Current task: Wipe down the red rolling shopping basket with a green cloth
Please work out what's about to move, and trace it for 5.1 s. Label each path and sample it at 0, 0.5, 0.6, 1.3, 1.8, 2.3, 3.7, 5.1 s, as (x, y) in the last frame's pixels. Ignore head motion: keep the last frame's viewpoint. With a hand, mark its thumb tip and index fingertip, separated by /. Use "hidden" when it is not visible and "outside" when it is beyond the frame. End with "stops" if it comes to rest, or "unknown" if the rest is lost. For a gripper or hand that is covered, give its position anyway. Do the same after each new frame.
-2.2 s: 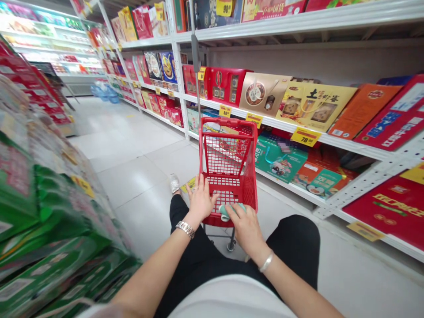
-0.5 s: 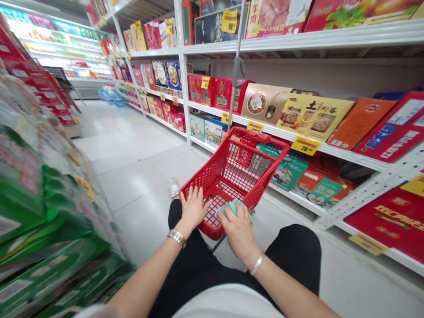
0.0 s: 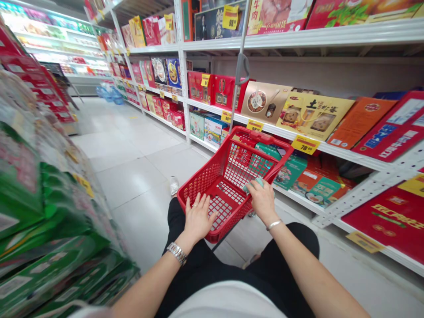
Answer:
green cloth: (252, 185) (240, 196) (235, 197) (259, 188) (241, 199) (264, 182) (264, 183) (261, 188)
left hand: (215, 210)/(210, 197) (211, 209)/(209, 194) (208, 208)/(207, 194) (213, 205)/(211, 196) (216, 206)/(213, 200) (212, 206)/(210, 202) (205, 199)/(205, 195) (218, 205)/(216, 208)
right hand: (254, 193)/(244, 187) (237, 205)/(229, 199) (233, 206)/(224, 200) (254, 197)/(246, 191) (235, 208)/(229, 200) (261, 192)/(253, 185) (258, 192)/(251, 186) (258, 198)/(249, 188)

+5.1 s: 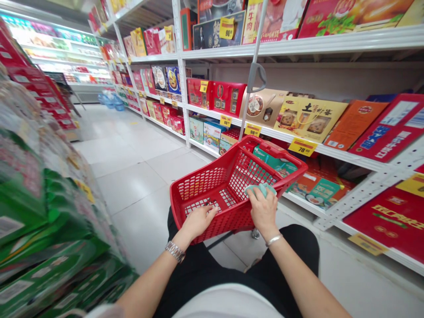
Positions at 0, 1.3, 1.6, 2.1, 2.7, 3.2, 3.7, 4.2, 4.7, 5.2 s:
green cloth: (260, 190) (251, 190) (243, 196) (251, 191) (243, 196) (243, 198) (245, 196) (237, 203) (242, 201) (239, 206)
left hand: (217, 208)/(216, 212) (223, 206)/(221, 214) (219, 208)/(217, 216) (222, 207)/(223, 211) (213, 207)/(213, 207) (220, 205)/(222, 206) (220, 206)/(223, 205) (216, 204)/(218, 204) (213, 204)/(210, 206) (217, 207)/(214, 209)
right hand: (256, 200)/(248, 191) (252, 202)/(242, 192) (244, 207)/(234, 198) (251, 203)/(240, 192) (246, 206)/(235, 197) (245, 210)/(235, 199) (246, 206)/(236, 197) (238, 214)/(228, 205) (243, 210)/(233, 202) (240, 218)/(230, 208)

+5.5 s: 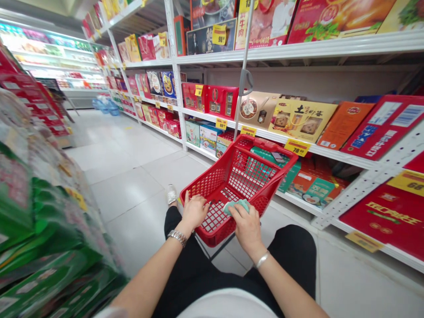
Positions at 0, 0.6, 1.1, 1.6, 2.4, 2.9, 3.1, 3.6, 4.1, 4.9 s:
red rolling shopping basket: (235, 189) (237, 191) (241, 191) (241, 192) (241, 191) (243, 191) (244, 191) (245, 191) (244, 190) (240, 189)
green cloth: (237, 207) (236, 212) (248, 207) (242, 211) (241, 212) (239, 211) (247, 209) (262, 205) (252, 210) (251, 216)
left hand: (209, 203)/(209, 206) (210, 208)/(207, 212) (216, 209)/(213, 213) (212, 208)/(211, 211) (214, 208)/(212, 211) (206, 201)/(205, 206) (210, 204)/(208, 211) (223, 209)/(219, 217) (219, 206)/(215, 214) (223, 206)/(219, 211)
right hand: (238, 216)/(228, 208) (232, 222)/(224, 215) (247, 217)/(238, 208) (240, 223)/(230, 214) (239, 223)/(230, 215) (238, 221)/(230, 214) (246, 218)/(237, 210) (264, 214)/(254, 205) (255, 219)/(243, 211) (254, 224)/(241, 219)

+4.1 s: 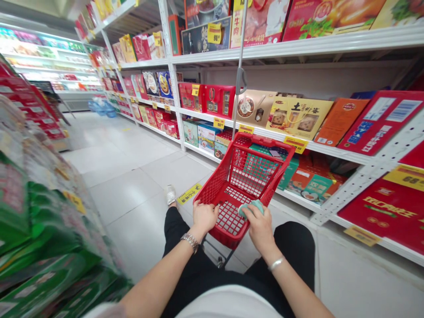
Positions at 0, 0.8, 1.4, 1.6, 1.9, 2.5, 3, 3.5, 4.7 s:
red rolling shopping basket: (242, 189) (238, 187) (235, 181) (234, 181) (235, 182) (227, 183) (218, 182) (214, 181) (218, 183)
green cloth: (250, 208) (250, 214) (252, 205) (254, 211) (262, 212) (244, 220) (251, 207) (255, 207) (263, 189)
left hand: (218, 205)/(214, 213) (222, 205)/(218, 210) (223, 199)/(219, 206) (225, 201)/(222, 206) (241, 217)/(236, 214) (232, 193)/(230, 187) (219, 179)/(208, 184) (227, 184)/(215, 189) unknown
right hand: (253, 217)/(241, 210) (252, 222)/(240, 217) (260, 213)/(245, 207) (258, 222)/(246, 212) (273, 221)/(260, 206) (254, 229)/(241, 215) (259, 215)/(248, 206) (264, 212)/(252, 204) (270, 195)/(261, 189)

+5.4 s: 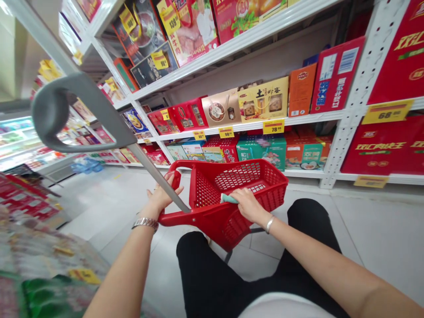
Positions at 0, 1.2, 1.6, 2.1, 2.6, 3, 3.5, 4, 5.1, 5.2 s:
red rolling shopping basket: (225, 199) (232, 195) (228, 195) (229, 199) (226, 205) (228, 199) (224, 198) (223, 192) (238, 188) (238, 188)
green cloth: (229, 199) (255, 182) (231, 202) (250, 189) (239, 198) (251, 187) (249, 184) (244, 187) (264, 190) (264, 190)
left hand: (179, 186)/(175, 174) (208, 197)/(202, 185) (205, 204)/(200, 191) (208, 205)/(202, 194) (202, 202)/(199, 195) (204, 200)/(201, 192) (208, 196)/(201, 192) (224, 186)/(217, 182) (200, 173)/(198, 166) (201, 178)/(201, 174)
right hand: (241, 200)/(228, 199) (263, 183)/(253, 184) (246, 206)/(226, 196) (261, 191)/(246, 189) (256, 202)/(236, 195) (261, 190)/(246, 187) (261, 188)/(245, 183) (262, 195)/(244, 185) (289, 201)/(269, 188) (280, 198)/(263, 187)

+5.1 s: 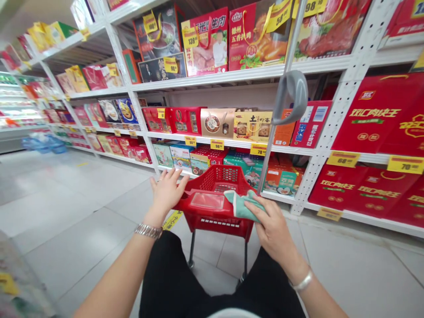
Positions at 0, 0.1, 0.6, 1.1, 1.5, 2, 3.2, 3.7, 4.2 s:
red rolling shopping basket: (219, 200) (219, 199) (220, 197) (218, 198) (218, 199) (221, 197) (230, 196) (224, 191) (224, 200)
green cloth: (242, 205) (242, 205) (217, 196) (277, 203) (241, 201) (201, 198) (237, 200) (246, 202) (268, 192)
left hand: (186, 178)/(185, 171) (185, 184)/(185, 179) (189, 188)/(192, 186) (192, 190)/(192, 193) (191, 190)/(191, 192) (190, 190)/(188, 193) (218, 201)/(216, 189) (234, 194)/(230, 177) (208, 199)/(208, 194)
right hand: (261, 218)/(247, 204) (255, 215)/(241, 202) (221, 210)/(208, 199) (290, 207)/(280, 201) (253, 201)/(243, 200) (190, 218)/(187, 203) (235, 203)/(235, 204) (243, 205)/(241, 203) (265, 192)/(266, 194)

